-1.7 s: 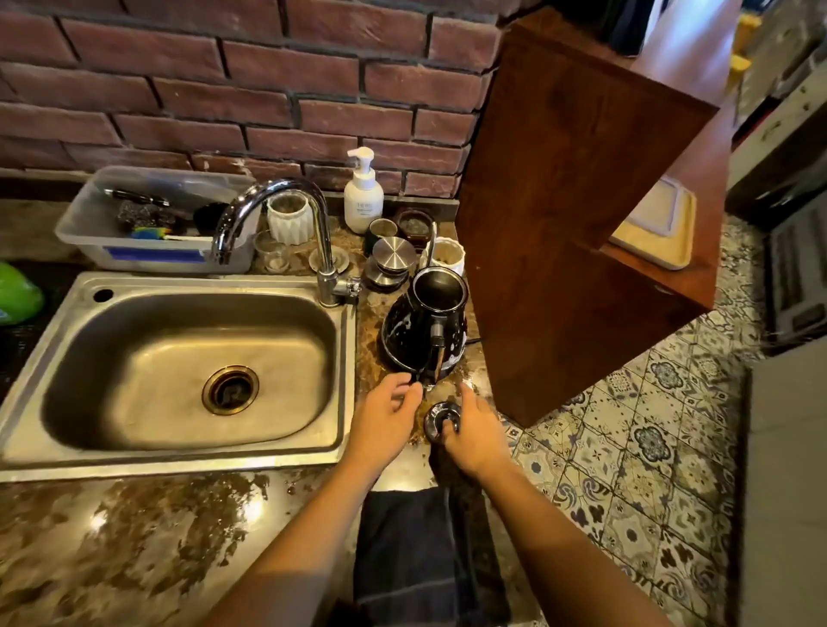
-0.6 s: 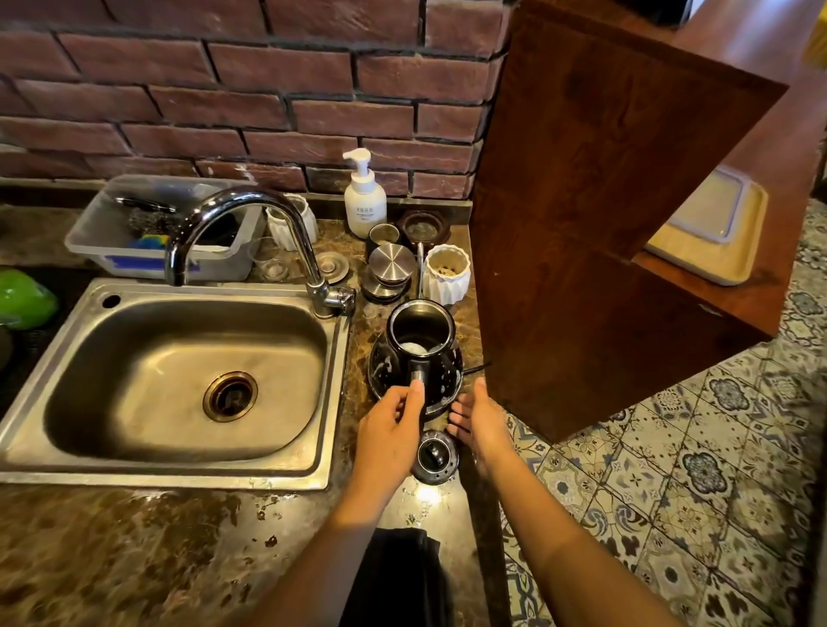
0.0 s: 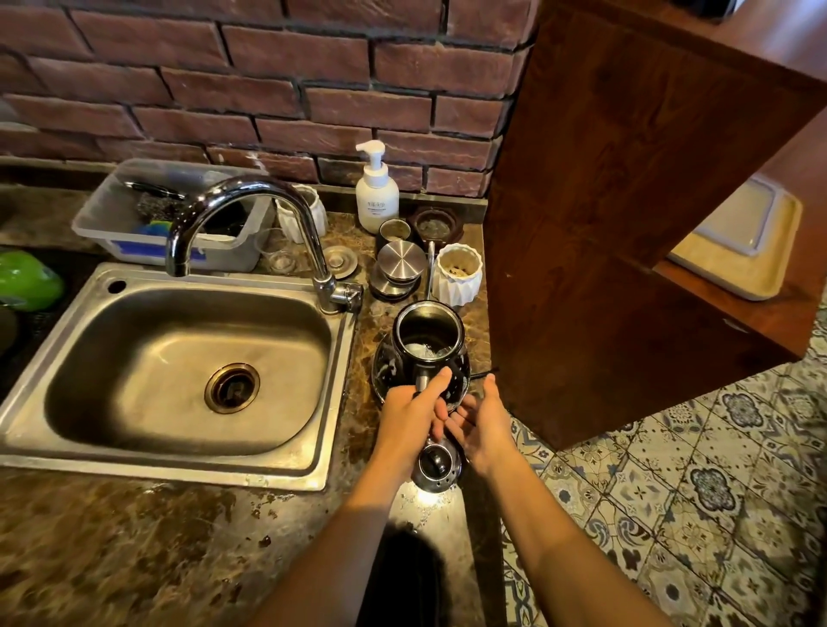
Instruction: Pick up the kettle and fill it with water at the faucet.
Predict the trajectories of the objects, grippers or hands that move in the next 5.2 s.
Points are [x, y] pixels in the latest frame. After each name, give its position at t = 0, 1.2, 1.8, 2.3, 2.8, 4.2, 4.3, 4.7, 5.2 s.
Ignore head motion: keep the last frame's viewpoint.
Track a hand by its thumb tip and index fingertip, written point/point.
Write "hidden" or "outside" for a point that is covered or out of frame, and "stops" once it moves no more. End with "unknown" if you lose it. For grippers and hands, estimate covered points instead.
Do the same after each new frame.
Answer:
black gooseneck kettle: [425, 354] [312, 395] [168, 499] [73, 592] outside [108, 346] [115, 346] [147, 336] [155, 323]
left hand: [447, 370]/[448, 414] [340, 420]/[314, 489] [199, 534]/[168, 624] [119, 613]/outside [18, 568]/outside [134, 363]/[97, 411] [141, 358]/[105, 406] [172, 338]/[146, 387] [179, 322]/[138, 368]
right hand: [485, 374]/[445, 392] [425, 415]/[377, 424] [348, 469]/[305, 472] [300, 504]/[261, 510] [221, 479]/[189, 492] [233, 374]/[210, 386] [240, 374]/[216, 386] [350, 308]/[367, 309] [341, 295]/[344, 304]

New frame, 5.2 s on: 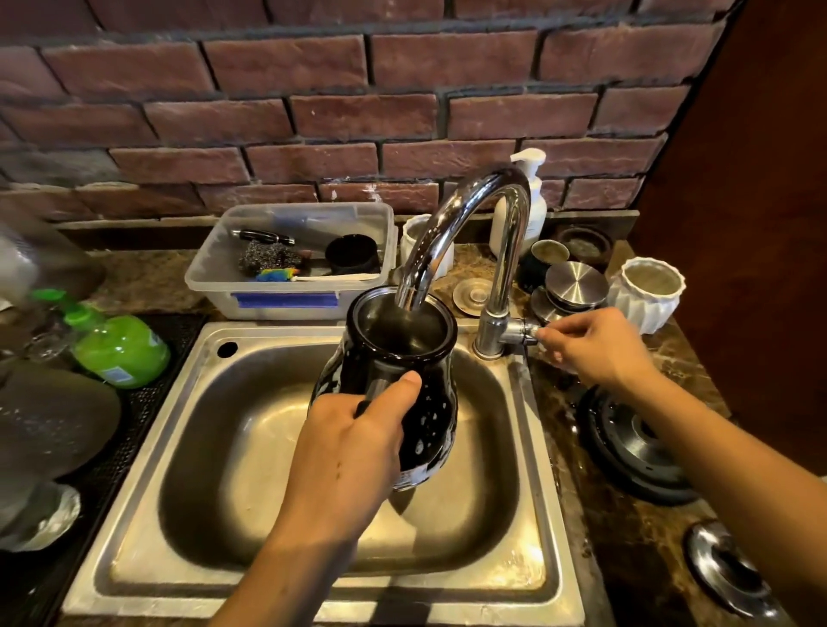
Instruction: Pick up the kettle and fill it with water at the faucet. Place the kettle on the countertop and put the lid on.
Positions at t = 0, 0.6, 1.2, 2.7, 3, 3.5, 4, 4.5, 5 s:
black gooseneck kettle: [392, 383] [392, 383] [400, 398] [396, 413] [394, 412] [393, 409] [382, 422] [341, 478] outside
left hand: [422, 378]/[385, 458] [415, 376]/[394, 464] [423, 399]/[387, 474] [420, 410]/[389, 487] [410, 420]/[379, 490] [413, 410]/[396, 496] [394, 443]/[375, 545] [329, 547]/outside outside
right hand: [538, 329]/[539, 341] [559, 335]/[553, 335] [557, 333]/[550, 333] [556, 334]/[547, 330] [555, 337]/[546, 333] [540, 351]/[543, 349] [503, 458]/[485, 439] [451, 555]/[418, 533] outside

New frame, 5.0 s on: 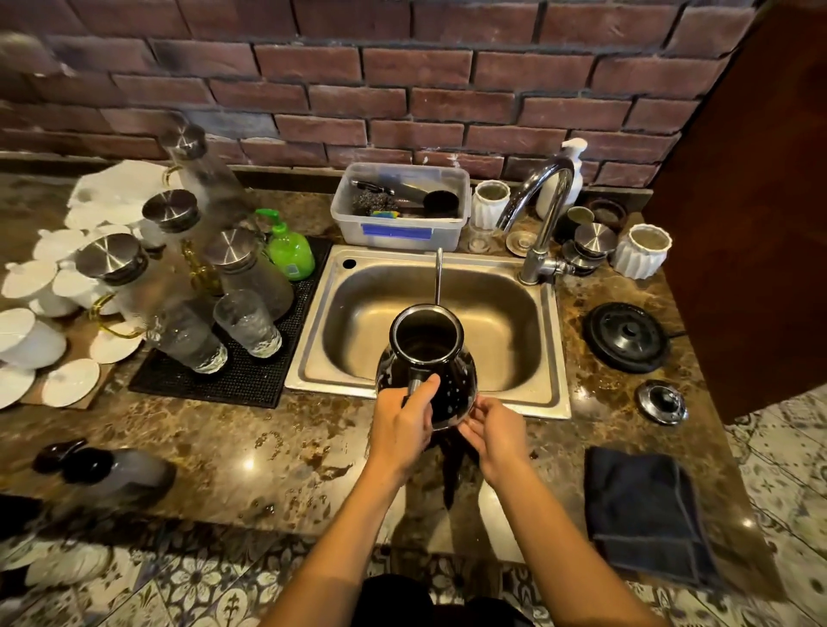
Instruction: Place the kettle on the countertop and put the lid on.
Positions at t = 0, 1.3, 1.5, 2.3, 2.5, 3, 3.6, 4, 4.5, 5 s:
black gooseneck kettle: [426, 366] [417, 444] stops
round metal kettle lid: [662, 402] [662, 402] [662, 402] [662, 402] [662, 402] [662, 402] [661, 398] [652, 403] [648, 402] [633, 396]
left hand: [435, 379]/[427, 427] [417, 465]/[406, 512] [421, 465]/[408, 514] [411, 459]/[403, 493] [386, 433]/[381, 446] [512, 362]/[493, 330] [652, 386]/[626, 378] [657, 386]/[655, 399] [655, 377]/[665, 399] [632, 376]/[635, 389]
right hand: [480, 406]/[461, 398] [469, 476]/[449, 471] [469, 476]/[450, 469] [470, 468]/[455, 464] [468, 453]/[457, 455] [541, 422]/[550, 404] [668, 413]/[670, 397] [686, 405]/[689, 392] [677, 398]/[675, 390] [673, 390]/[666, 383]

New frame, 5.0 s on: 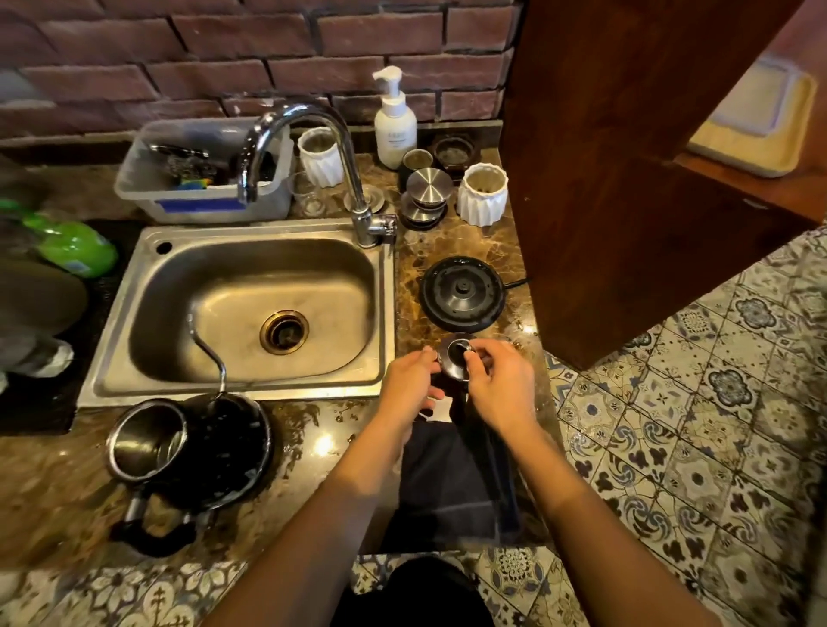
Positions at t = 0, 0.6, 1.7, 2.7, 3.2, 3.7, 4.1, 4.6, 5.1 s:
round metal kettle lid: [459, 359] [333, 372] [124, 442] [135, 440] [145, 434] [146, 432] [162, 446] [141, 447] [141, 447]
left hand: [430, 346]/[442, 357] [305, 389]/[317, 374] [80, 492]/[104, 450] [95, 470]/[102, 431] [116, 465]/[124, 419] [112, 464]/[121, 424] [133, 473]/[128, 422] [341, 513]/[351, 480] [434, 542]/[434, 485]
right hand: [472, 355]/[470, 347] [345, 372]/[344, 359] [111, 443]/[116, 427] [127, 464]/[142, 422] [133, 466]/[157, 424] [136, 465]/[157, 423] [156, 471]/[165, 427] [370, 500]/[372, 468] [460, 552]/[473, 486]

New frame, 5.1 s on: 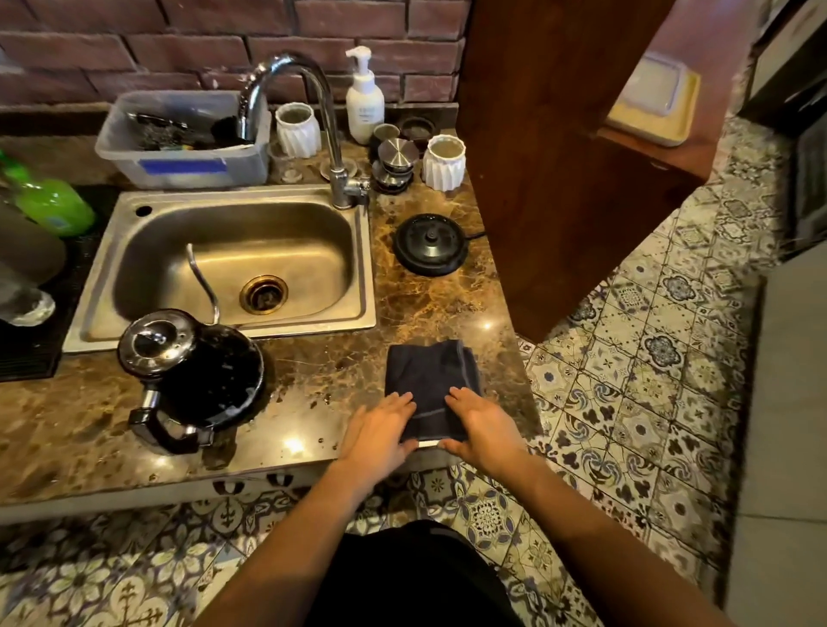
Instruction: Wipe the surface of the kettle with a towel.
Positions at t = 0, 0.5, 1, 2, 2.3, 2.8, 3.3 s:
dark gray towel: [430, 385] [430, 401] [403, 401] [226, 379] [215, 380] [217, 386] [216, 390]
left hand: [418, 439]/[415, 396] [391, 488]/[401, 454] [364, 387]/[371, 373] [203, 322]/[226, 327] [192, 334]/[214, 339] [196, 319]/[224, 305] [190, 292]/[214, 293]
right hand: [441, 444]/[449, 394] [463, 462]/[452, 438] [422, 388]/[419, 390] [222, 379]/[212, 383] [239, 382]/[224, 374] [225, 344]/[231, 321] [216, 392]/[242, 348]

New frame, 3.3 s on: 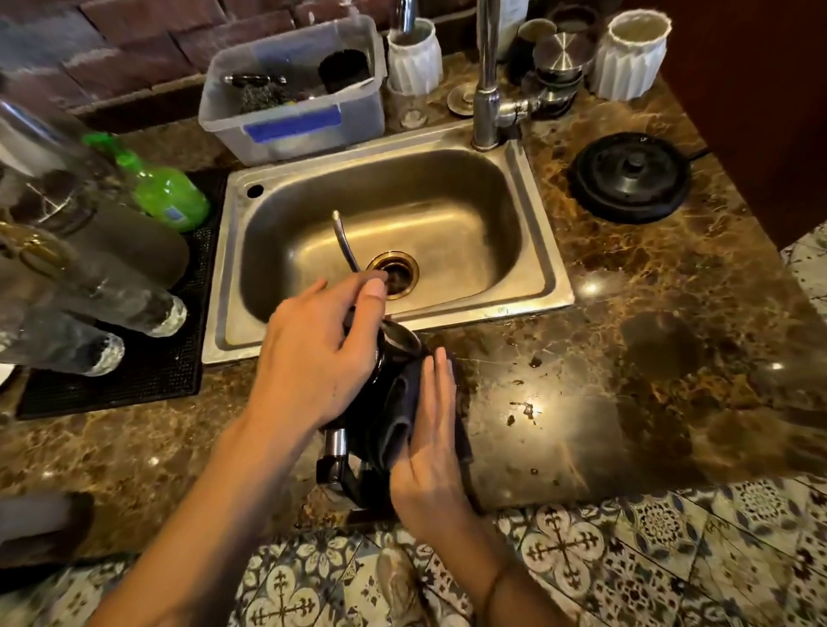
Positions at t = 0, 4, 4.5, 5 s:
dark gray towel: [402, 414] [399, 331] [278, 275] [82, 183]
left hand: [374, 278]/[393, 276] [366, 273]/[377, 248] [174, 183]/[183, 178] [53, 192]/[73, 197]
right hand: [403, 418]/[434, 353] [358, 285]/[362, 313] unknown

